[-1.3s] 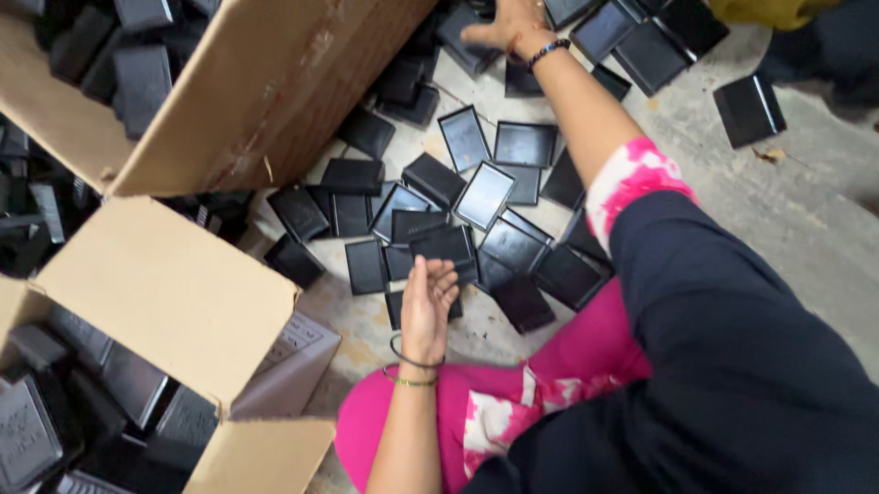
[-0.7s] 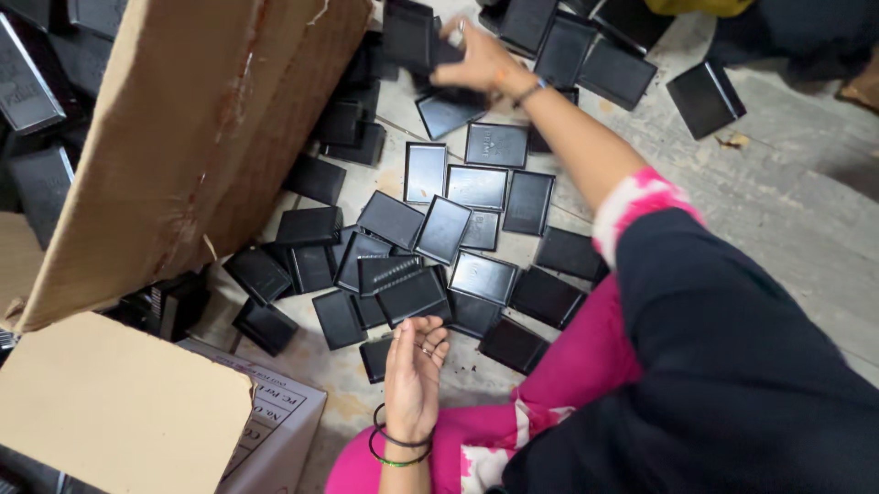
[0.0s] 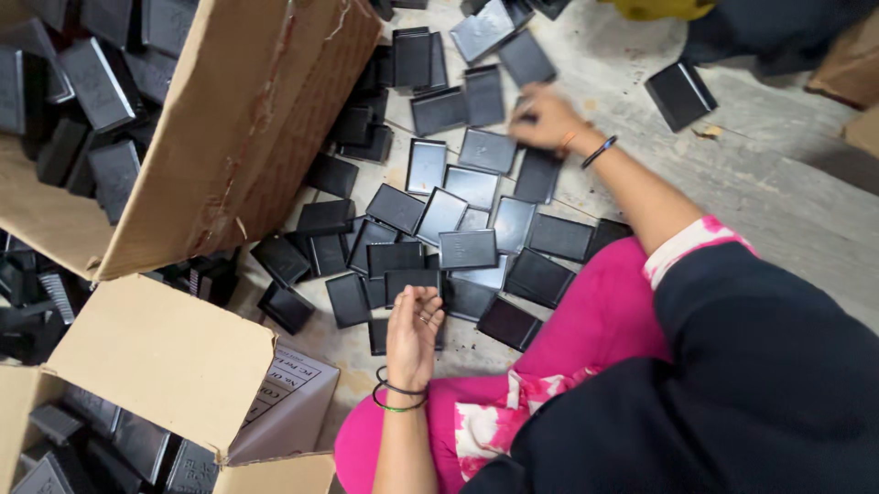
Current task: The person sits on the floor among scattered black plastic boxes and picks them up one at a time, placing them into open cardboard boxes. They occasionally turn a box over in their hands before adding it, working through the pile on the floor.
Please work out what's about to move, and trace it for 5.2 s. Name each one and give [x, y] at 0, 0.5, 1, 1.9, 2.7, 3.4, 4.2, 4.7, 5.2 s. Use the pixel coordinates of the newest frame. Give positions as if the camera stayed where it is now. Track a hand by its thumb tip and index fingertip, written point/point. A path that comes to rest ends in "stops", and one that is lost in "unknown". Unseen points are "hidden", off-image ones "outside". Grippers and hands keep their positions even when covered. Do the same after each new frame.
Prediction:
black plastic box half: [680, 96] [649, 103] [544, 1] hidden hidden hidden hidden hidden hidden
ribbed black plastic box: [412, 284] [412, 284] [412, 284] [395, 292] [430, 315] [413, 299] [392, 127] hidden hidden
left hand: [405, 292]/[419, 294] [398, 295]/[413, 298] [401, 291]/[413, 293] [402, 295]/[368, 283] [406, 283]/[412, 269] [366, 286]/[404, 266] [340, 279]/[387, 262] [391, 270]/[431, 256] [399, 274]/[436, 269]
right hand: [502, 132]/[505, 115] [613, 132]/[631, 128] [544, 20]/outside [566, 176]/[569, 144] [432, 340]/[441, 304] [434, 346]/[422, 303] [369, 171]/[381, 132] [356, 99]/[361, 102] [365, 148]/[364, 132]

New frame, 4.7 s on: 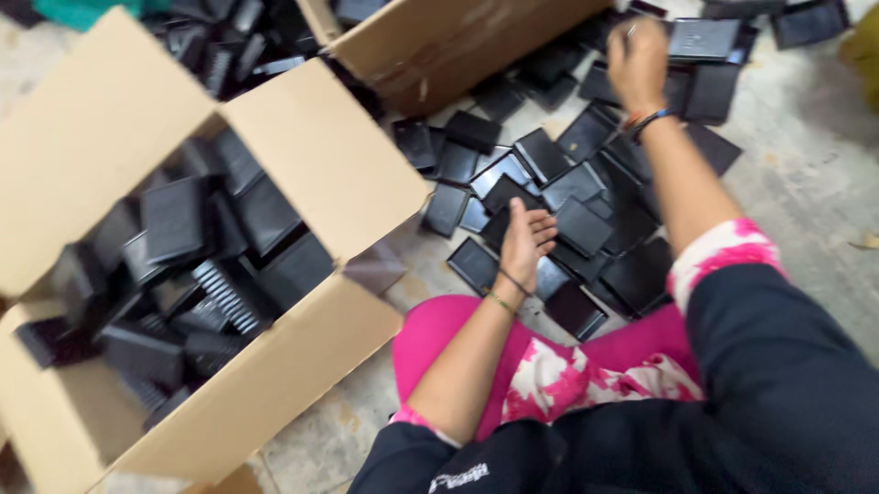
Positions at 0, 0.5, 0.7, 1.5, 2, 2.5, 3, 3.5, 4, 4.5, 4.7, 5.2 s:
ribbed black plastic box: [581, 226] [581, 226] [581, 226] [574, 227] [591, 258] [557, 291] [575, 253] [543, 239] [645, 169] hidden hidden hidden
black plastic box: hidden hidden hidden hidden hidden hidden hidden hidden hidden [532, 192] [529, 180] [546, 209]
left hand: [514, 201]/[548, 211] [517, 209]/[546, 225] [518, 207]/[546, 223] [512, 174]/[491, 171] [539, 183]/[529, 191] [497, 175]/[537, 187] [549, 190]/[575, 192] [489, 179]/[539, 199] [445, 184]/[495, 181] [450, 189]/[491, 181] [465, 188]/[501, 184] [513, 188]/[531, 197]
right hand: [603, 24]/[605, 29] [555, 81]/[563, 67] [557, 103]/[560, 97] [556, 215]/[573, 173] [591, 250]/[605, 225] [580, 291]/[594, 265] [571, 249]/[570, 218] [557, 276]/[569, 238] [646, 190]/[670, 151] [505, 149]/[529, 112] [497, 182]/[528, 146] [576, 203]/[539, 218]

